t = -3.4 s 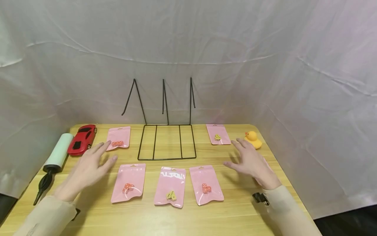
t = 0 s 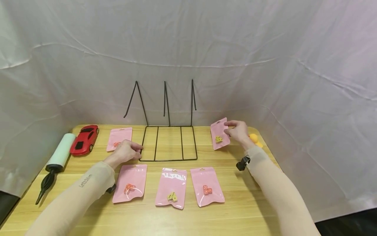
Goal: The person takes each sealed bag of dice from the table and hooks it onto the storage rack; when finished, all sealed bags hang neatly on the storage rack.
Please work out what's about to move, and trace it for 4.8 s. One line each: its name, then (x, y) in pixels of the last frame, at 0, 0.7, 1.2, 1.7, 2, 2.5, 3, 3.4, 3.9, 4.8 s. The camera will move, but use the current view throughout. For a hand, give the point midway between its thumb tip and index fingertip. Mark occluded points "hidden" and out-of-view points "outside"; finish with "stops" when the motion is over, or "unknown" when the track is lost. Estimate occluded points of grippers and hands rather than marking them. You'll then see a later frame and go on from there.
pink bag of yellow dice: (220, 134) (221, 130) (215, 132) (211, 134) (208, 135) (204, 132) (201, 129) (200, 128) (199, 125) (197, 120)
right hand: (226, 127) (228, 124) (223, 127) (221, 129) (219, 130) (215, 128) (212, 125) (211, 123) (212, 121) (209, 115)

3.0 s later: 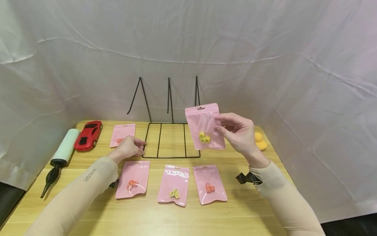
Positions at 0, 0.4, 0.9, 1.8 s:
pink bag of yellow dice: (205, 127) (204, 125) (202, 123) (201, 117)
right hand: (216, 123) (216, 121) (216, 119) (214, 113)

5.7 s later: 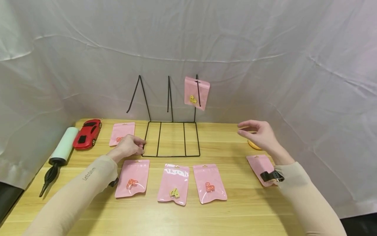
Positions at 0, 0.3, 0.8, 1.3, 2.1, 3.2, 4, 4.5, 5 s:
pink bag of yellow dice: (262, 169) (262, 169) (262, 169) (264, 170) (262, 169) (256, 161) (243, 146) (233, 137) (223, 133)
right hand: (239, 130) (253, 141) (264, 158) (264, 167) (267, 162) (264, 152) (255, 140) (246, 131) (237, 127)

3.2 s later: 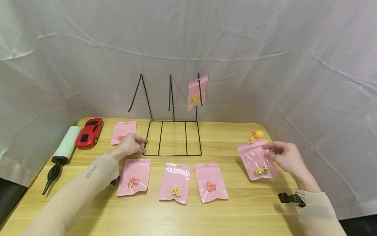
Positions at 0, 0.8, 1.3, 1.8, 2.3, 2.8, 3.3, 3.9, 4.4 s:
pink bag of yellow dice: (257, 161) (245, 146) (235, 137) (225, 132) (217, 129) (208, 126) (203, 123) (201, 120) (201, 114)
right hand: (266, 152) (257, 139) (248, 131) (239, 127) (231, 124) (222, 121) (216, 118) (214, 114) (213, 108)

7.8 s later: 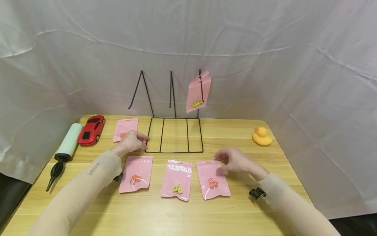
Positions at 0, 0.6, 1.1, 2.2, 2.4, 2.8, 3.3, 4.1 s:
pink bag of red dice: (213, 180) (213, 180) (213, 181) (207, 174) (206, 173) (202, 165) (198, 155) (189, 142)
right hand: (217, 165) (217, 170) (218, 172) (215, 160) (212, 159) (209, 155) (206, 148) (198, 134)

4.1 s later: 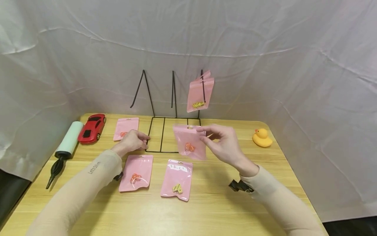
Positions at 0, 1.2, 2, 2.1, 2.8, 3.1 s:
pink bag of red dice: (190, 142) (173, 125) (172, 118) (173, 118) (172, 109) (173, 105)
right hand: (199, 135) (184, 115) (184, 108) (184, 107) (183, 100) (183, 96)

